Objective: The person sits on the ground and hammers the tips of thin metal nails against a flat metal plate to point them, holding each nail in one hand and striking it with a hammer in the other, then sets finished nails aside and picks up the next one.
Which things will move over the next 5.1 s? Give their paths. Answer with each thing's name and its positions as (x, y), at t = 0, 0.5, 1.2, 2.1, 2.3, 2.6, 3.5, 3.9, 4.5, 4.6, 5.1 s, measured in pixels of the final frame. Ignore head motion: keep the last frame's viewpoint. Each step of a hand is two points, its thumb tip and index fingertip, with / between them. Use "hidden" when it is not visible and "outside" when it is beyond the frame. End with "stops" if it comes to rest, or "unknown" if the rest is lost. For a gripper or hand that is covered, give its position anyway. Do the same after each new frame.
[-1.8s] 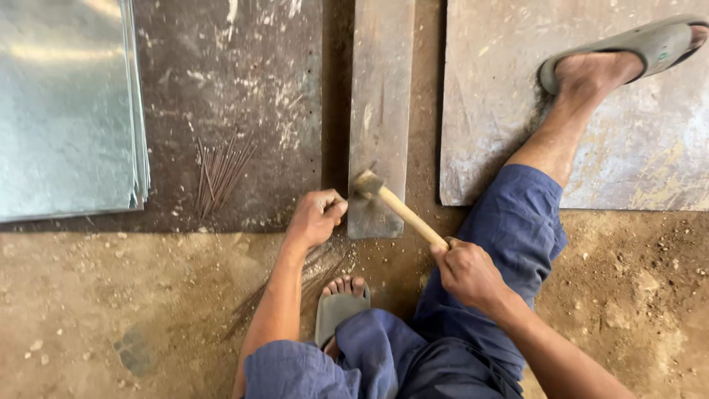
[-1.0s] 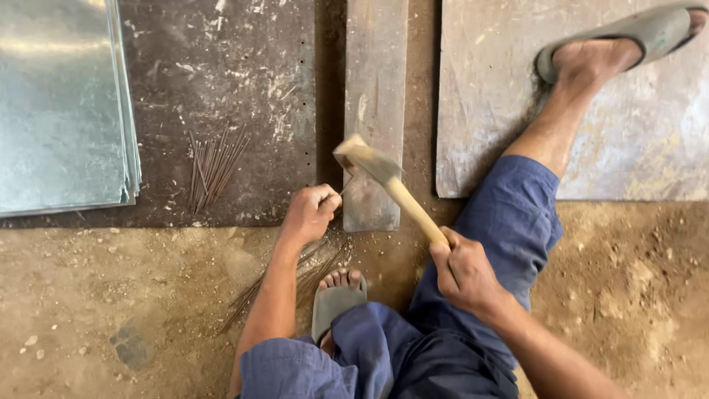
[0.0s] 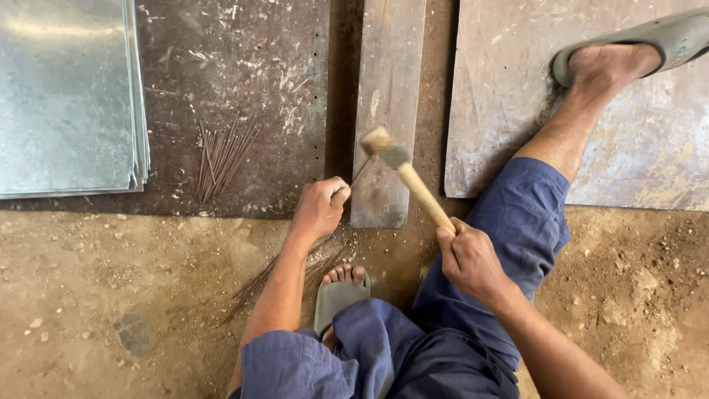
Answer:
wooden-handled hammer: (419, 191) (411, 205) (425, 185) (439, 180) (425, 179) (427, 177) (436, 177) (424, 210) (422, 238) (422, 242) (434, 256)
thin metal nail: (358, 176) (354, 181) (360, 174) (364, 173) (360, 176) (360, 178) (366, 173) (357, 186) (325, 176) (311, 161) (377, 218)
left hand: (347, 190)/(346, 191) (347, 189)/(345, 189) (348, 191)/(347, 192) (350, 192)/(348, 191) (350, 193)/(346, 190) (352, 195)/(348, 193) (352, 200)/(348, 199) (351, 197)/(346, 199) (333, 190)/(333, 187) (334, 193)/(333, 191) (350, 206)/(354, 190)
right hand: (441, 224)/(450, 244) (435, 242)/(443, 257) (446, 217)/(450, 236) (454, 220)/(460, 246) (446, 221)/(458, 245) (448, 221)/(459, 246) (456, 222)/(465, 247) (447, 239)/(453, 253) (439, 255)/(440, 291) (440, 263)/(438, 276) (406, 238)/(407, 243)

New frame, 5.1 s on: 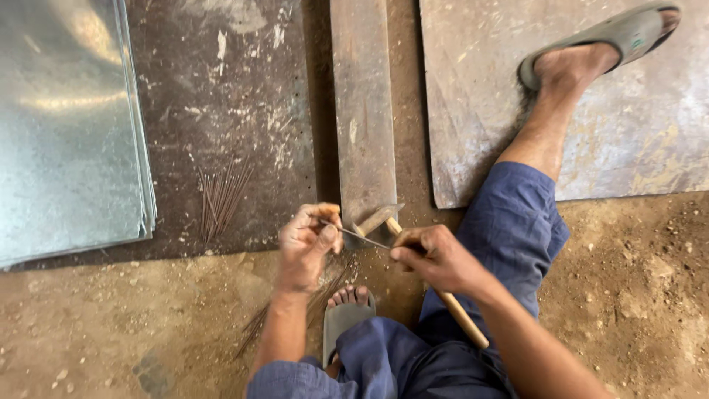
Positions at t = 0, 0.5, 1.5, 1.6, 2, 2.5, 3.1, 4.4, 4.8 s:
wooden-handled hammer: (424, 267) (424, 267) (404, 208) (401, 214) (408, 228) (402, 207) (399, 215) (421, 206) (406, 208)
thin metal nail: (361, 237) (349, 198) (349, 201) (349, 203) stops
left hand: (332, 229)/(335, 214) (335, 223)/(338, 227) (343, 215)/(338, 216) (344, 213)/(339, 213) (343, 216)/(338, 217) (342, 219)/(338, 220) (347, 224)/(341, 224) (340, 231)/(337, 229) (338, 229)/(336, 229)
right hand: (392, 254)/(394, 258) (426, 231)/(429, 224) (425, 241)/(443, 261) (425, 242)/(432, 253) (425, 248)/(432, 259) (427, 238)/(435, 249) (427, 246)/(445, 265) (438, 236)/(440, 246) (429, 240)/(439, 257)

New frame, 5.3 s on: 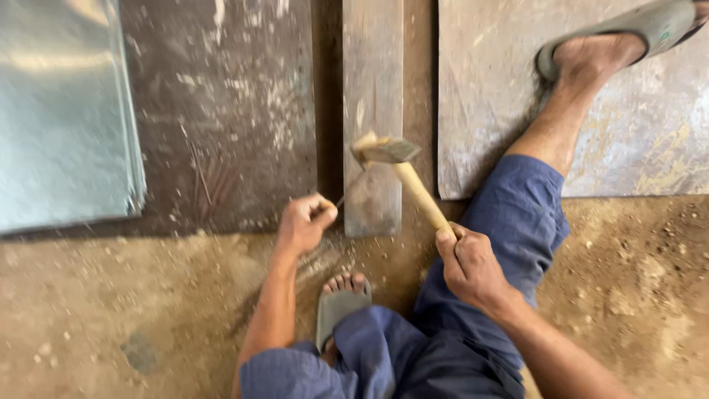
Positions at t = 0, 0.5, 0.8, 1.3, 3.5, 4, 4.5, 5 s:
wooden-handled hammer: (417, 190) (408, 192) (410, 186) (414, 195) (413, 199) (412, 214) stops
left hand: (333, 211)/(332, 211) (332, 209)/(330, 209) (333, 210)/(330, 210) (331, 209)/(332, 210) (225, 198)/(206, 191) (278, 274)/(272, 268) (275, 267)/(269, 265) (347, 187)/(343, 181)
right hand: (439, 228)/(444, 241) (431, 231)/(447, 252) (433, 226)/(450, 249) (432, 225)/(444, 247) (426, 230)/(433, 241) (425, 247)/(438, 268) (424, 248)/(435, 269) (423, 247)/(427, 264)

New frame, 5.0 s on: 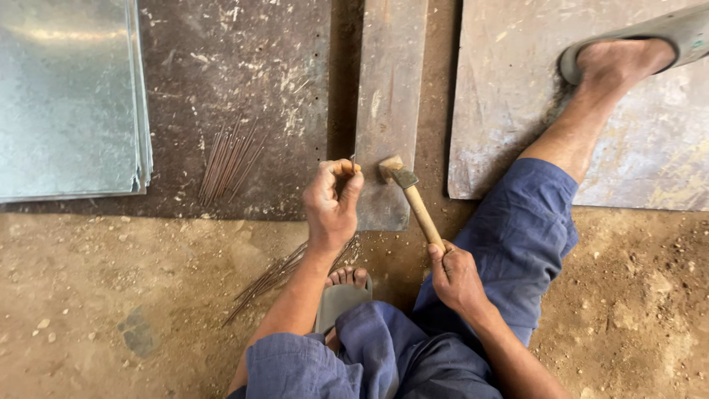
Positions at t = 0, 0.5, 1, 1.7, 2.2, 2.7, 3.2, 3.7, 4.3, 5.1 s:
wooden-handled hammer: (421, 214) (423, 214) (435, 192) (412, 202) (438, 187) (428, 175) (451, 176) (431, 175) (427, 176) (438, 176)
thin metal nail: (353, 164) (359, 186) (365, 174) (361, 183) (368, 174) (363, 178) (367, 175) (363, 178) (362, 179) (363, 172)
left hand: (358, 177)/(354, 170) (353, 200)/(349, 195) (354, 197)/(350, 198) (355, 195)/(350, 196) (356, 198)/(350, 198) (355, 199)/(349, 200) (356, 201)/(351, 200) (356, 202)/(349, 202) (353, 203)/(347, 204) (347, 195)/(346, 200)
right hand: (431, 245)/(434, 262) (434, 245)/(437, 260) (446, 229)/(451, 246) (438, 238)/(447, 249) (453, 224)/(452, 239) (448, 218)/(461, 244) (463, 220)/(459, 236) (452, 220)/(464, 248) (445, 221)/(460, 248) (451, 214)/(457, 241)

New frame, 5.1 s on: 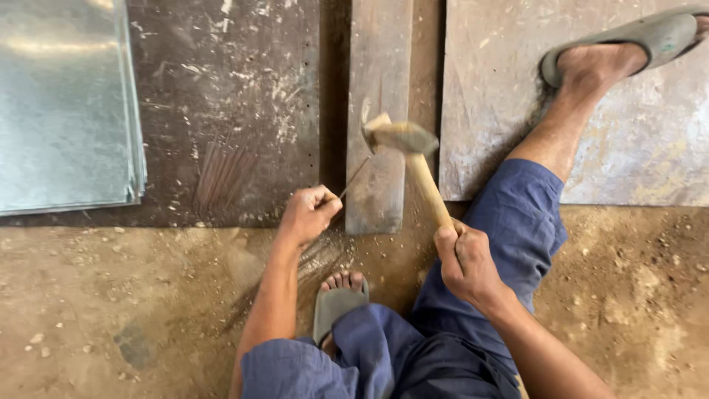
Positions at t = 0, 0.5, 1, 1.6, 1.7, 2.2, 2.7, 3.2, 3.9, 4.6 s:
wooden-handled hammer: (423, 181) (410, 177) (410, 180) (410, 179) (412, 173) (398, 196) (428, 225) (430, 255) (430, 255) (414, 179)
thin metal nail: (352, 178) (351, 179) (348, 179) (353, 173) (356, 169) (350, 182) (325, 168) (355, 204) (348, 179) (356, 178)
left hand: (337, 201)/(336, 206) (335, 199)/(337, 206) (334, 197)/(338, 206) (339, 190)/(336, 194) (342, 189)/(337, 190) (342, 189)/(338, 192) (329, 194)/(334, 198) (369, 223)/(369, 212) (340, 214)/(340, 218) (345, 201)/(342, 201)
right hand: (437, 217)/(444, 243) (432, 217)/(447, 245) (431, 211)/(445, 239) (433, 214)/(448, 238) (433, 212)/(450, 240) (421, 231)/(440, 253) (442, 243)/(439, 278) (392, 235)/(391, 238) (430, 231)/(430, 230) (430, 218)/(437, 236)

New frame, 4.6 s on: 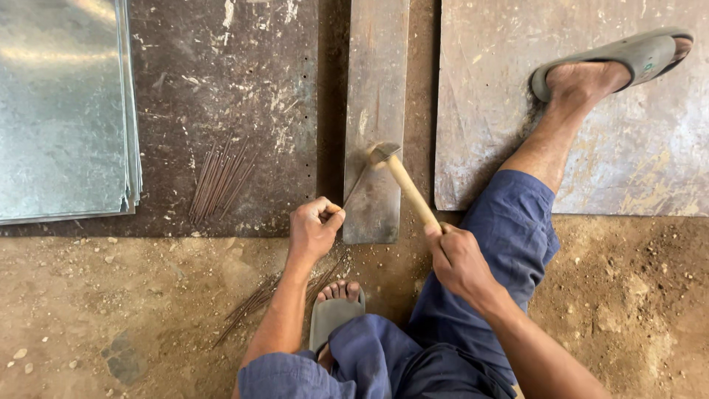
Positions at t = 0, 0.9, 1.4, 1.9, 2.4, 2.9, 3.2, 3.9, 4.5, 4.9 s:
wooden-handled hammer: (411, 192) (415, 187) (416, 205) (404, 211) (412, 194) (431, 183) (416, 184) (422, 191) (418, 198) (406, 196)
right hand: (427, 230)/(433, 247) (431, 226)/(442, 248) (433, 235)/(440, 253) (429, 245)/(441, 266) (436, 228)/(445, 250) (443, 224)/(446, 249) (433, 227)/(445, 251) (436, 227)/(446, 252) (433, 228)/(446, 254) (429, 233)/(447, 258)

